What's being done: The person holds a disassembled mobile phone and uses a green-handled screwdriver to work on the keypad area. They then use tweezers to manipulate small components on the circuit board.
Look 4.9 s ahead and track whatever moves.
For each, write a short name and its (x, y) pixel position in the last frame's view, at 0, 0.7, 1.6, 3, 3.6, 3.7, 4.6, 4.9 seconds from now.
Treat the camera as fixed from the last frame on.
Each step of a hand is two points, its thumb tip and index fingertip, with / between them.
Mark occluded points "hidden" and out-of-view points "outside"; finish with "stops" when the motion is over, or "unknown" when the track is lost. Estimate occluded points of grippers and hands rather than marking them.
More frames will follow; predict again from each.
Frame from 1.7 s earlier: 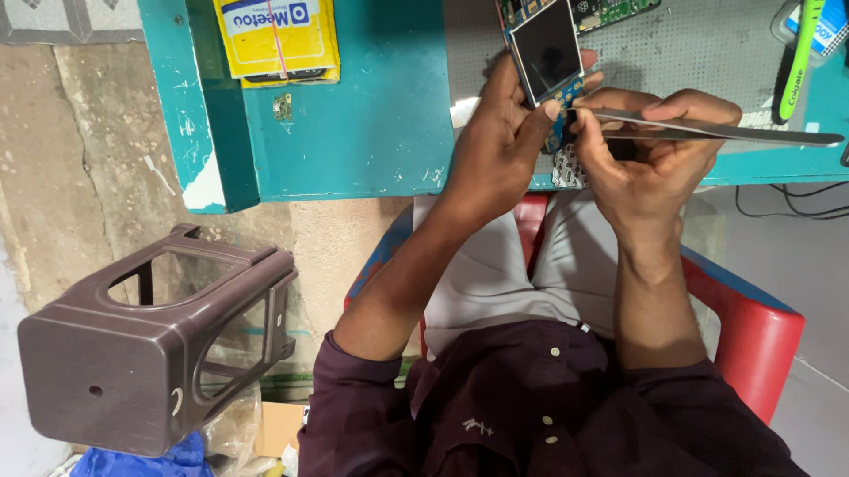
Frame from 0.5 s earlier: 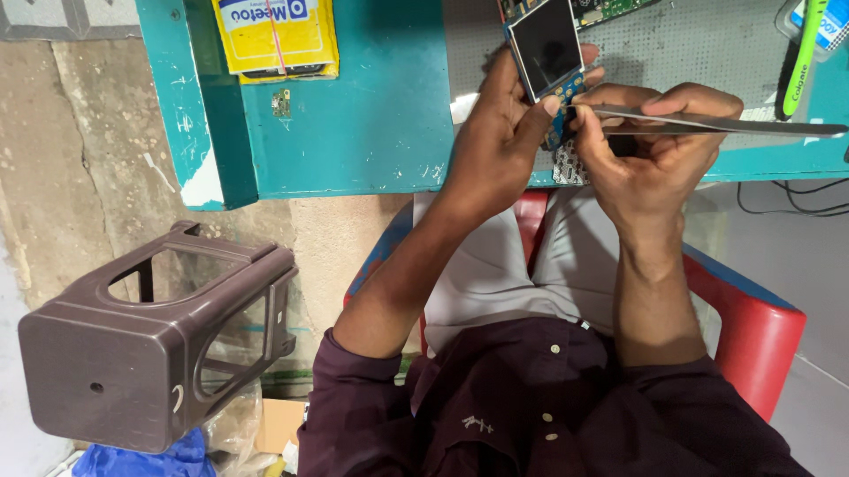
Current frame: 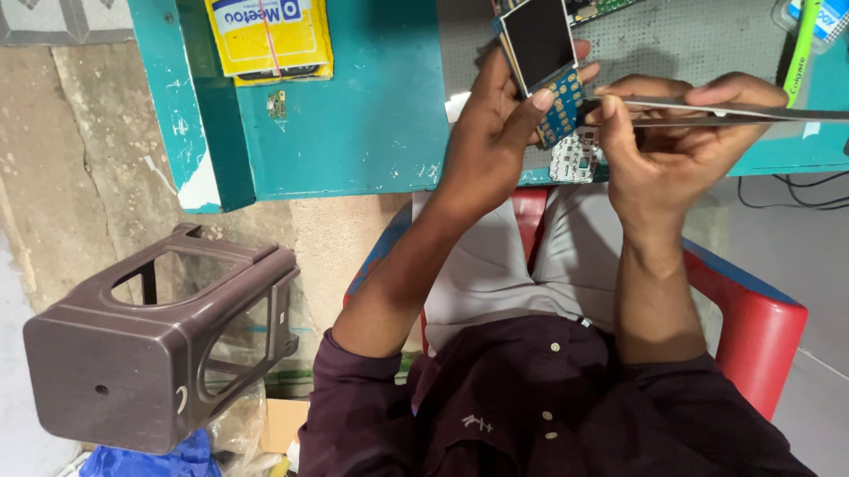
metal tweezers: (736, 111) (726, 125) (713, 131) (711, 124) (708, 124) stops
right hand: (611, 92)/(694, 103) (605, 103)/(681, 113) (587, 108)/(663, 113) (583, 105)/(658, 109) (582, 107)/(656, 108) (582, 106)/(656, 106) stops

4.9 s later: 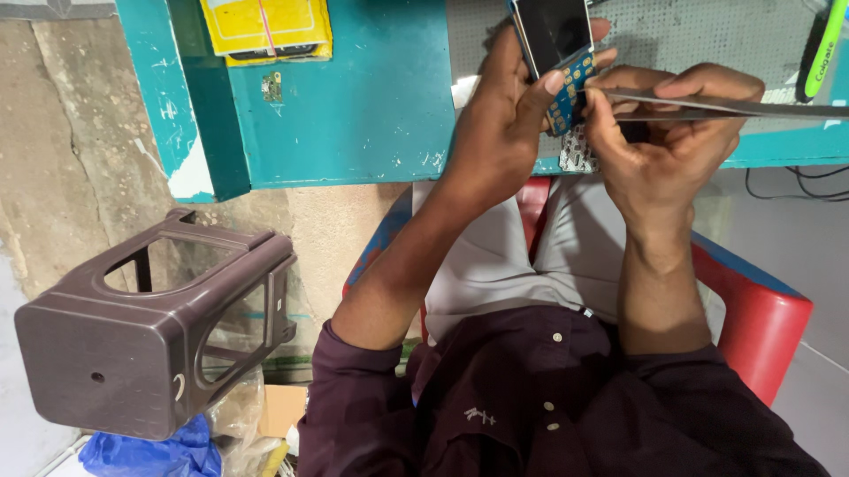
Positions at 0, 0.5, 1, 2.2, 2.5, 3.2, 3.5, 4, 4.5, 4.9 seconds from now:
metal tweezers: (724, 106) (723, 107) (721, 110) (748, 112) (743, 112) (735, 133) (726, 128) (752, 120) (750, 91) (744, 105)
right hand: (592, 92)/(670, 87) (591, 92)/(670, 94) (588, 95)/(662, 94) (656, 84)/(719, 91) (685, 98)/(735, 81) (716, 105)/(741, 85) (675, 88)/(755, 68) (679, 97)/(725, 76) (650, 97)/(734, 92) (649, 95)/(716, 89)

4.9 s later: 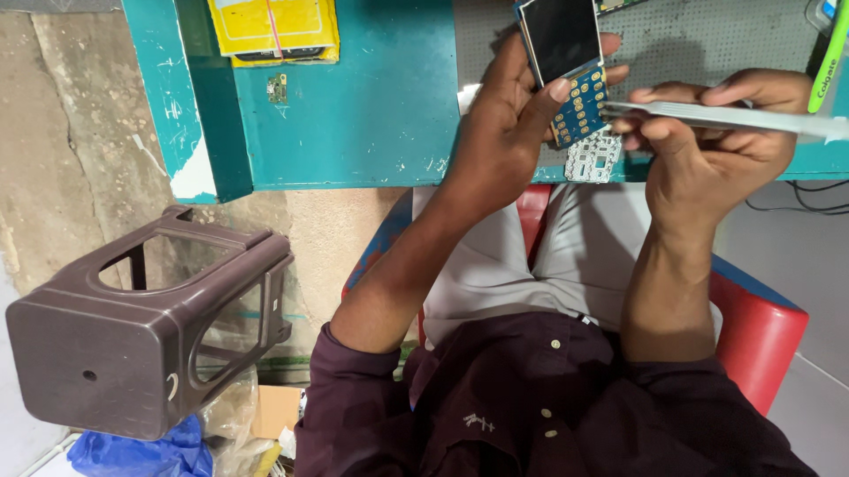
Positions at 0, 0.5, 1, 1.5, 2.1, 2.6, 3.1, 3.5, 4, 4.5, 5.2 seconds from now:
metal tweezers: (746, 118) (743, 158) (747, 144) (725, 147) (728, 134) stops
right hand: (652, 105)/(718, 102) (659, 120)/(711, 104) (660, 124)/(709, 98) (609, 120)/(644, 110) (607, 104)/(643, 98) (606, 105)/(641, 96) (605, 105)/(633, 96) (605, 105)/(632, 106) (605, 108)/(635, 100) (607, 109)/(634, 107) (607, 107)/(634, 98)

